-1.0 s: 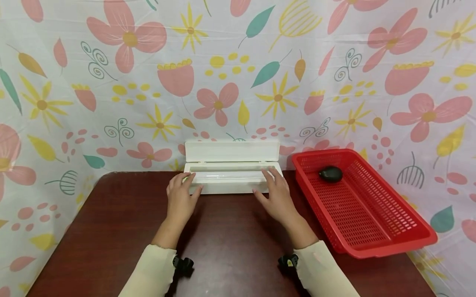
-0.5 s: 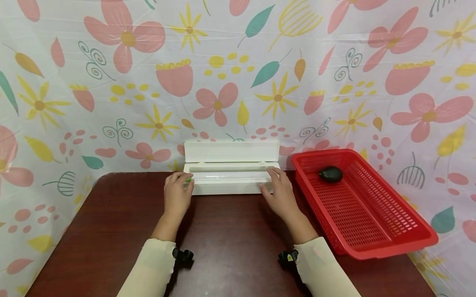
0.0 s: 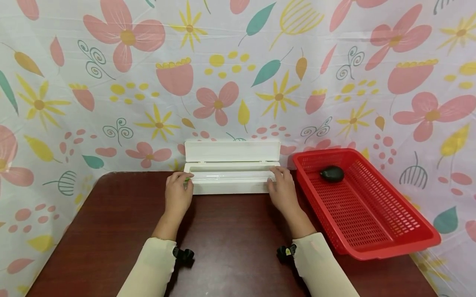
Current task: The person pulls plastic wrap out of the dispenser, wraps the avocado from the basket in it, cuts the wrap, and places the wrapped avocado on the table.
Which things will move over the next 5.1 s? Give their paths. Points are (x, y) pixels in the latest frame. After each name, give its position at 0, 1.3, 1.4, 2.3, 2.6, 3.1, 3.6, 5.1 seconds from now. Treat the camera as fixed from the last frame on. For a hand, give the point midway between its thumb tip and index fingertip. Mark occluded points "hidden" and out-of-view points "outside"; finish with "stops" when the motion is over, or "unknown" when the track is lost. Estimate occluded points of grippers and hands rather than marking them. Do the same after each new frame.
right hand: (277, 173) (278, 171) (279, 170) (284, 169) (285, 168) (286, 167) (286, 166) (282, 166)

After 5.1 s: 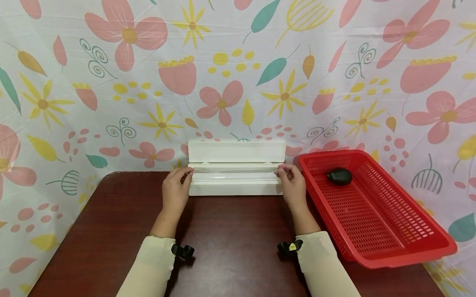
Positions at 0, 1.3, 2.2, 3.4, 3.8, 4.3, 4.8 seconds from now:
left hand: (201, 171) (198, 165) (196, 163) (193, 159) (192, 159) stops
right hand: (287, 168) (293, 164) (295, 162) (300, 159) (301, 158) (303, 157) (306, 157)

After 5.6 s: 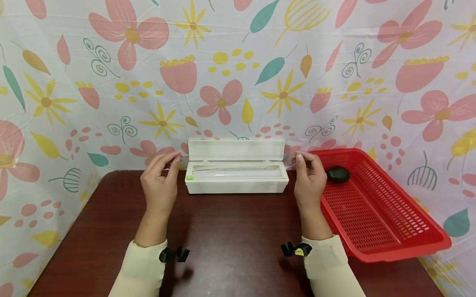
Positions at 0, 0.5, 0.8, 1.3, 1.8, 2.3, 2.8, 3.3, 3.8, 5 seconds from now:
clear plastic wrap sheet: (238, 163) (239, 163) (239, 165) (239, 174) (239, 183) (239, 193) (239, 200) (239, 204) (238, 207) (239, 210)
left hand: (187, 155) (188, 155) (186, 159) (185, 174) (183, 192) (182, 212) (185, 221) (186, 225) (189, 226) (199, 223)
right hand: (306, 154) (309, 154) (312, 159) (314, 169) (317, 184) (320, 198) (316, 206) (312, 214) (308, 217) (299, 216)

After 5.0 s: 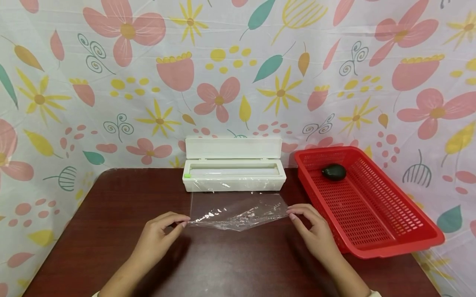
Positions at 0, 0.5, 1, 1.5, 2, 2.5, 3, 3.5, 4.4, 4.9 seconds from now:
clear plastic wrap sheet: (237, 208) (237, 207) (236, 208) (237, 213) (236, 218) stops
left hand: (196, 222) (198, 223) (197, 229) (199, 240) (200, 247) stops
right hand: (296, 214) (294, 215) (294, 219) (296, 226) (295, 229) (296, 226) (304, 214) (312, 207) (329, 186) (335, 179)

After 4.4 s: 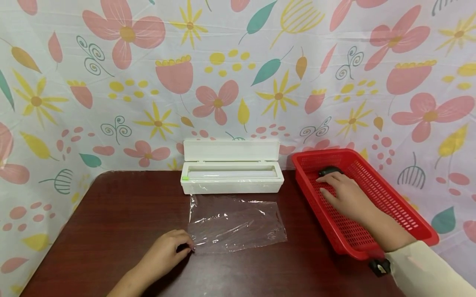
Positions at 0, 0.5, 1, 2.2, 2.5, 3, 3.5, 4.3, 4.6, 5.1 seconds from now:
right hand: (327, 187) (332, 181) (337, 177) stops

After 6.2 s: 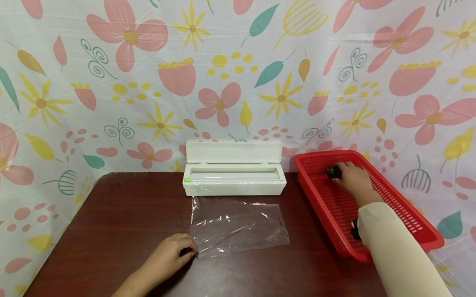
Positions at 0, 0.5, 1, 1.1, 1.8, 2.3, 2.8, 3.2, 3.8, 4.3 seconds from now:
dark green avocado: (335, 172) (336, 167) (339, 163) (339, 163) (335, 162) (328, 164) (327, 164) (321, 167) (309, 174) (296, 181)
right hand: (341, 173) (340, 167) (344, 164) (345, 163) (338, 160) (332, 162) (330, 162) (323, 165) (312, 172) (300, 179)

